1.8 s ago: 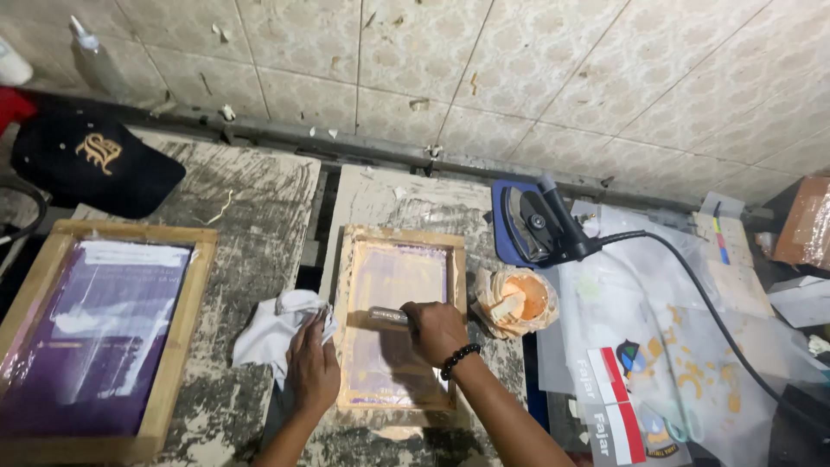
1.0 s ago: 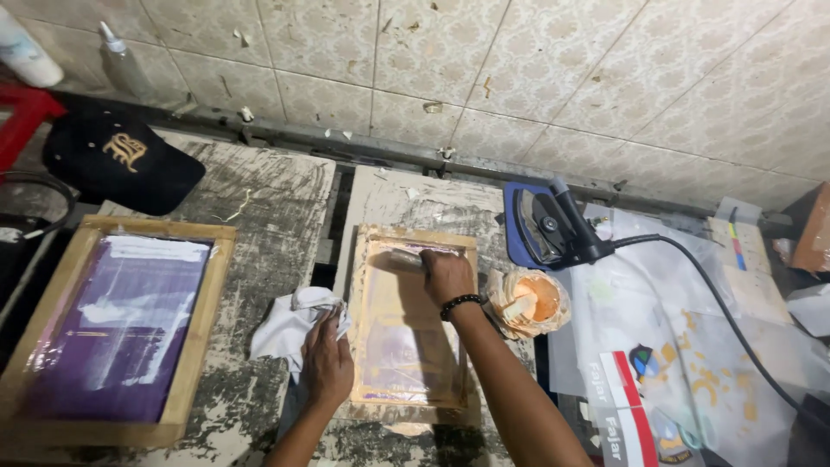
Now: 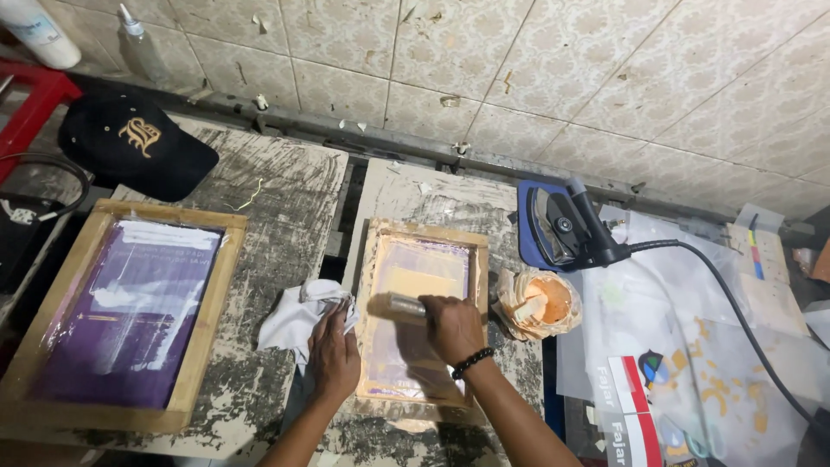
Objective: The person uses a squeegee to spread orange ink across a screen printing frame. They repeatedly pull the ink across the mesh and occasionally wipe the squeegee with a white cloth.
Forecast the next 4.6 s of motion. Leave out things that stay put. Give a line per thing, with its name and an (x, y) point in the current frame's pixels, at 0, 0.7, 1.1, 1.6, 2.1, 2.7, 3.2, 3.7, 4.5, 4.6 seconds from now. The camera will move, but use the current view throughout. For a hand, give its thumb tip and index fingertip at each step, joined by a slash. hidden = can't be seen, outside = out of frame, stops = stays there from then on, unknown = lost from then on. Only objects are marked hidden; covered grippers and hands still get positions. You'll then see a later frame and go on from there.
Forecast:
metal-handled squeegee: (418, 307) (403, 320) (427, 296) (419, 304) (421, 280) (421, 280) (422, 261) (401, 317) (407, 311) (415, 292)
right hand: (431, 309)/(419, 300) (411, 325)/(397, 308) (449, 296)/(424, 288) (434, 301)/(423, 299) (443, 286)/(428, 276) (433, 282)/(422, 270) (444, 274)/(432, 266) (420, 326)/(405, 308) (423, 320)/(413, 306) (433, 299)/(420, 289)

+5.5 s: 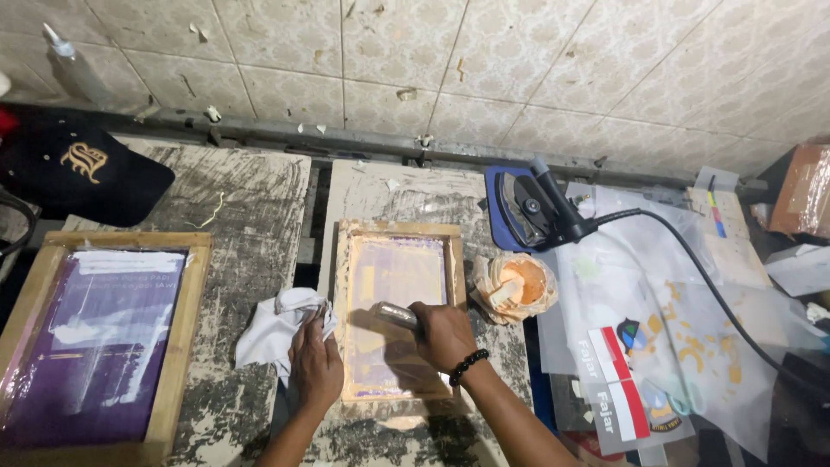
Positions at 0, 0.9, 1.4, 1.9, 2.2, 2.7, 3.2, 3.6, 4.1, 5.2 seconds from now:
metal-handled squeegee: (405, 318) (416, 283) (415, 296) (421, 328) (429, 332) (436, 334) (440, 326) (441, 322) (440, 336) (446, 341)
white cloth: (279, 328) (295, 324) (279, 315) (265, 291) (286, 209) (349, 164) (394, 185) (385, 195) stops
left hand: (329, 338)/(323, 321) (297, 337)/(278, 306) (254, 304)/(252, 332) (250, 248)/(244, 225) (297, 172)/(280, 172) (410, 173)/(400, 165) (414, 199)/(415, 163) (359, 373)/(383, 326) (351, 414)/(412, 371) (354, 318)/(406, 291)
right hand: (423, 325)/(410, 321) (422, 292)/(432, 260) (420, 307)/(431, 276) (425, 338)/(421, 315) (430, 340)/(435, 315) (438, 344)/(438, 322) (440, 329)/(448, 300) (448, 316)/(449, 300) (444, 327)/(450, 321) (448, 330)/(465, 324)

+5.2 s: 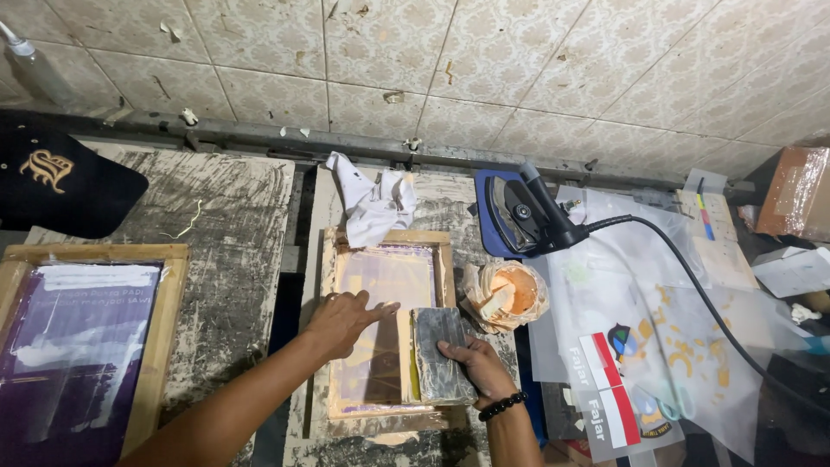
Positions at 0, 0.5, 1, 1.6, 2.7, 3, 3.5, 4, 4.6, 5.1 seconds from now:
metal-handled squeegee: (438, 355) (454, 366) (462, 375) (456, 379) (452, 374) (446, 372) (438, 367) (428, 370) (440, 371) (448, 364)
left hand: (343, 332)/(396, 303) (388, 315)/(402, 280) (394, 329)/(403, 281) (359, 315)/(384, 276) (349, 327)/(362, 308) (347, 323)/(367, 304) (336, 323)/(366, 296) (377, 357)/(410, 319) (386, 371)/(409, 359) (299, 332)/(369, 314)
right hand: (439, 346)/(457, 336) (458, 356)/(459, 350) (467, 363)/(461, 351) (461, 368)/(458, 359) (461, 364)/(455, 360) (451, 362)/(448, 363) (442, 359)/(429, 358) (433, 358)/(429, 352) (447, 366)/(437, 375) (453, 355)/(441, 354)

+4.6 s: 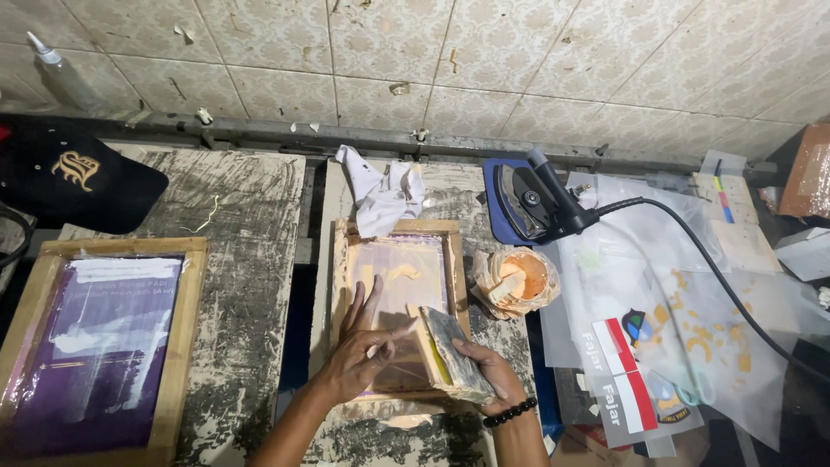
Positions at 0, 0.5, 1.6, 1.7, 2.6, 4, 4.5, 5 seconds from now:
metal-handled squeegee: (449, 353) (456, 347) (440, 360) (443, 356) (443, 351) (458, 349) (411, 326) (394, 349)
left hand: (393, 350)/(417, 341) (309, 313)/(377, 297) (352, 364)/(406, 315) (348, 363)/(407, 318) (305, 306)/(363, 290) (335, 346)/(357, 313) (335, 352)/(320, 320) (329, 350)/(312, 320)
right hand: (455, 348)/(446, 357) (461, 338)/(450, 337) (444, 344)/(438, 339) (448, 341)/(441, 339) (452, 341)/(443, 339) (465, 338)/(472, 332) (425, 339)/(420, 325) (411, 359)/(391, 336)

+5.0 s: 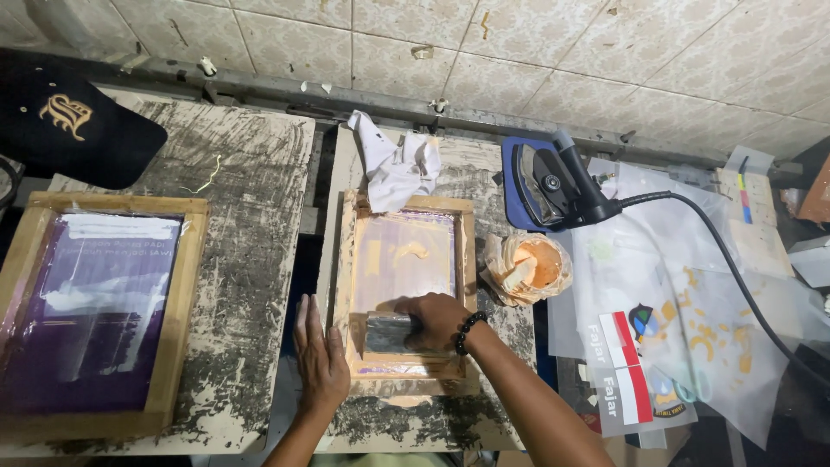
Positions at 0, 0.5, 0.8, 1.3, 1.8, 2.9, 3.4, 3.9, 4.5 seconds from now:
metal-handled squeegee: (396, 332) (397, 277) (408, 243) (387, 278) (423, 257) (397, 248) (395, 253) (396, 238) (401, 272)
right hand: (413, 344)/(394, 318) (408, 288)/(395, 264) (418, 248)/(415, 240) (384, 283)/(398, 270) (413, 262)/(432, 256) (418, 256)/(404, 249) (400, 259)/(395, 241) (417, 247)/(401, 230) (418, 273)/(403, 261)

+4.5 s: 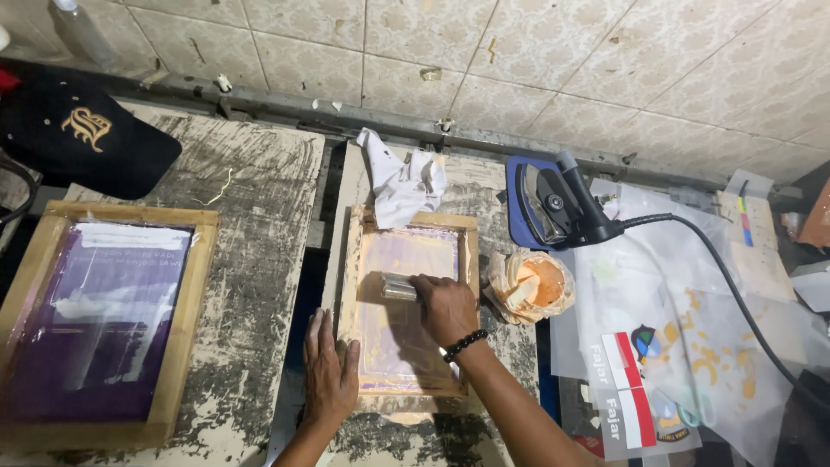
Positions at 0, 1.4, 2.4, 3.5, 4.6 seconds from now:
metal-handled squeegee: (407, 289) (403, 278) (397, 306) (404, 255) (400, 308)
right hand: (424, 291)/(409, 278) (414, 286)/(406, 277) (414, 316)/(403, 306) (437, 264)/(413, 261) (414, 313)/(406, 305)

